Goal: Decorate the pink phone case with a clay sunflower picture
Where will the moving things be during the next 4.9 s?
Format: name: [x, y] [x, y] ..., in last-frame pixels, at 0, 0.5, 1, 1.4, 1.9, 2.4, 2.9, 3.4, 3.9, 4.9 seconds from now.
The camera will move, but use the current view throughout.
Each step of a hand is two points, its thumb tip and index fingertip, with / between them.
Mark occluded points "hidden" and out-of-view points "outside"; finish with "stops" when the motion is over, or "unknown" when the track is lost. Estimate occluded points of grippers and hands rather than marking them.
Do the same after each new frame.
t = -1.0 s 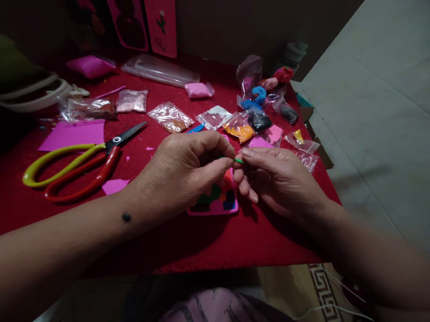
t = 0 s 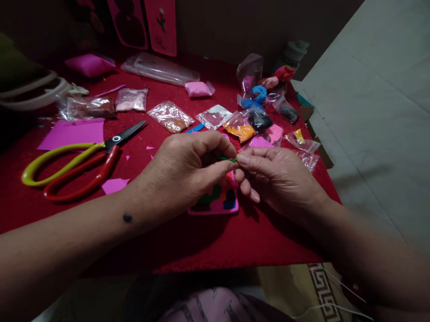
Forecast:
small green clay piece: [225, 158] hidden hidden hidden hidden hidden hidden hidden hidden [216, 157]
thin green clay strip: [234, 160] [238, 163] [241, 155] [244, 149] [244, 152] [245, 154] [240, 155] [237, 162] stops
left hand: [237, 165]/[242, 165] [230, 162]/[238, 169] [226, 147]/[227, 154] [220, 144]/[232, 144] [226, 145]/[229, 152] [230, 148]/[230, 152] [237, 159]/[236, 158] [237, 161]/[234, 171] [239, 163]/[238, 170] [239, 170]/[237, 171]
right hand: [234, 155]/[237, 169] [238, 150]/[236, 167] [239, 150]/[241, 157] [240, 145]/[238, 158] [236, 154]/[241, 160] [239, 154]/[239, 161] [240, 148]/[234, 168] [237, 147]/[233, 172] [235, 158]/[235, 172] [233, 163]/[239, 163]

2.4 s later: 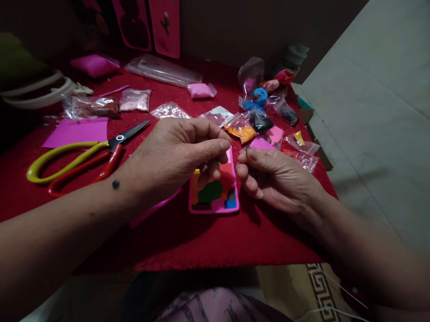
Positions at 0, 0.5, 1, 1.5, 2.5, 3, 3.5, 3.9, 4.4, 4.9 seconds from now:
thin green clay strip: [247, 154] [242, 155] [239, 161] [239, 160] [237, 160] [237, 162] [238, 160] [238, 157] stops
left hand: [232, 148]/[232, 152] [239, 158]/[238, 157] [239, 160]/[236, 170] [241, 162]/[240, 170] [241, 169]/[239, 170] [239, 166]/[232, 175] [238, 164]/[233, 173] [237, 161]/[230, 172] [237, 159]/[232, 167] [238, 165]/[237, 166]
right hand: [241, 153]/[241, 161] [242, 148]/[236, 167] [239, 147]/[235, 172] [237, 157]/[237, 171] [235, 162]/[240, 163] [235, 163]/[238, 161] [234, 164]/[237, 160] [234, 165]/[237, 156] [235, 158]/[238, 162] [236, 155]/[239, 161]

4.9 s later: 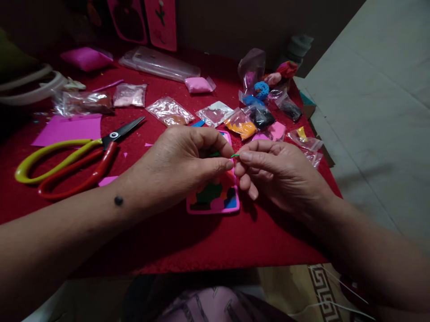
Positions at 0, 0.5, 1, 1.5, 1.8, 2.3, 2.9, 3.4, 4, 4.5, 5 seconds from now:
left hand: [238, 164]/[237, 164] [248, 164]/[240, 169] [241, 161]/[234, 174] [243, 157]/[231, 176] [236, 145]/[223, 172] [236, 145]/[224, 172] [238, 152]/[227, 177] [237, 152]/[234, 176] [244, 167]/[238, 180] [241, 163]/[236, 177] [243, 166]/[235, 181]
right hand: [236, 153]/[239, 159] [236, 157]/[238, 158] [235, 158]/[238, 158] [237, 152]/[240, 155] [239, 149]/[243, 158] [238, 150]/[243, 159] [238, 150]/[244, 159] [240, 151]/[244, 161] [237, 150]/[244, 161] [243, 146]/[241, 156] [235, 151]/[238, 158]

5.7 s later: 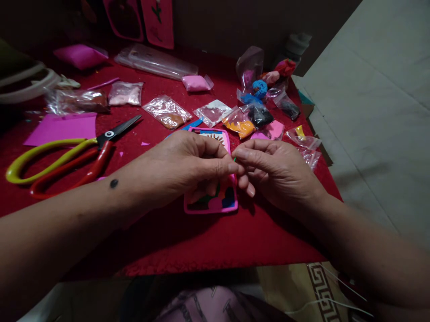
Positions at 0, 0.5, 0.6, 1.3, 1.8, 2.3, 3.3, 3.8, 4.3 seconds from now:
thin green clay strip: [234, 159] [236, 159] [236, 162] [225, 176] [222, 177] [222, 178] [220, 181] [220, 180] [222, 177]
left hand: [243, 165]/[234, 176] [239, 168]/[223, 187] [234, 159]/[216, 182] [214, 137]/[205, 156] [211, 135]/[206, 155] [211, 135]/[205, 155] [213, 135]/[208, 155] stops
right hand: [233, 148]/[234, 160] [234, 148]/[238, 160] [235, 148]/[239, 160] [220, 164]/[226, 174] [218, 167]/[223, 177] [220, 169]/[224, 179] [217, 172]/[221, 181] [220, 174]/[222, 179] [224, 165]/[226, 170]

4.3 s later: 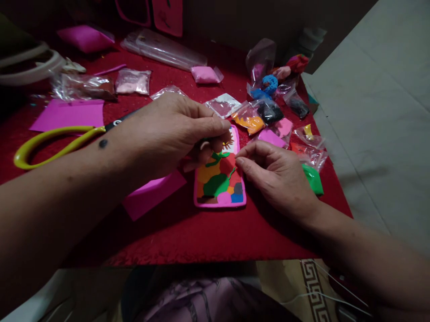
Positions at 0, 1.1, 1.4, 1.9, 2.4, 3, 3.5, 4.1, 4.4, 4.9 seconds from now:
small green clay piece: hidden hidden hidden hidden [224, 155] [257, 149] [283, 143] [265, 162] stops
left hand: [228, 129]/[221, 147] [223, 158]/[207, 179] [216, 153]/[195, 178] [216, 149]/[195, 169] [232, 111]/[242, 150] [273, 121]/[284, 156] [263, 76]/[270, 82] [269, 159]/[280, 144] [278, 169]/[291, 174] [256, 154]/[277, 157]
right hand: [235, 160]/[236, 164] [251, 178]/[232, 165] [252, 183]/[229, 172] [248, 185]/[227, 180] [273, 147]/[252, 142] [259, 163]/[248, 167] [277, 151]/[274, 131] [265, 170]/[250, 134] [263, 176]/[243, 136] [267, 152]/[260, 169]

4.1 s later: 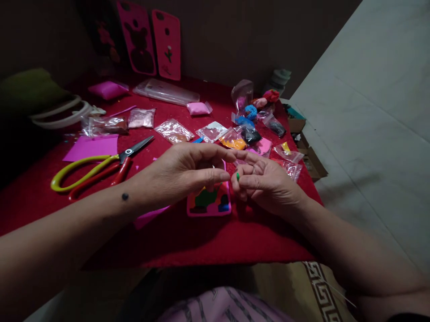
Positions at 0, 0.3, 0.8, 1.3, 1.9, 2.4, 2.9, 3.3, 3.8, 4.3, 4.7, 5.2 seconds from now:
small green clay piece: [238, 177] [237, 178] [235, 179] [242, 163] [238, 161] [234, 164] [235, 164] [235, 163] [234, 166] [233, 168] [231, 169] [230, 170]
left hand: [235, 175]/[244, 164] [243, 182]/[251, 185] [230, 172]/[242, 173] [205, 135]/[211, 135] [186, 129]/[192, 129] [192, 131]/[196, 132] [201, 134]/[198, 136] [202, 135]/[201, 139] [219, 159]/[222, 148] [200, 134]/[200, 138] [198, 144]/[201, 145] [205, 146]/[205, 150]
right hand: [235, 183]/[227, 157] [234, 188]/[224, 158] [236, 171]/[235, 182] [238, 167]/[240, 168] [236, 165]/[235, 168] [231, 169]/[236, 171] [231, 168]/[236, 170] [232, 165]/[230, 169] [228, 171]/[235, 173] [229, 172]/[234, 177] [227, 171]/[232, 177] [225, 173]/[231, 178]

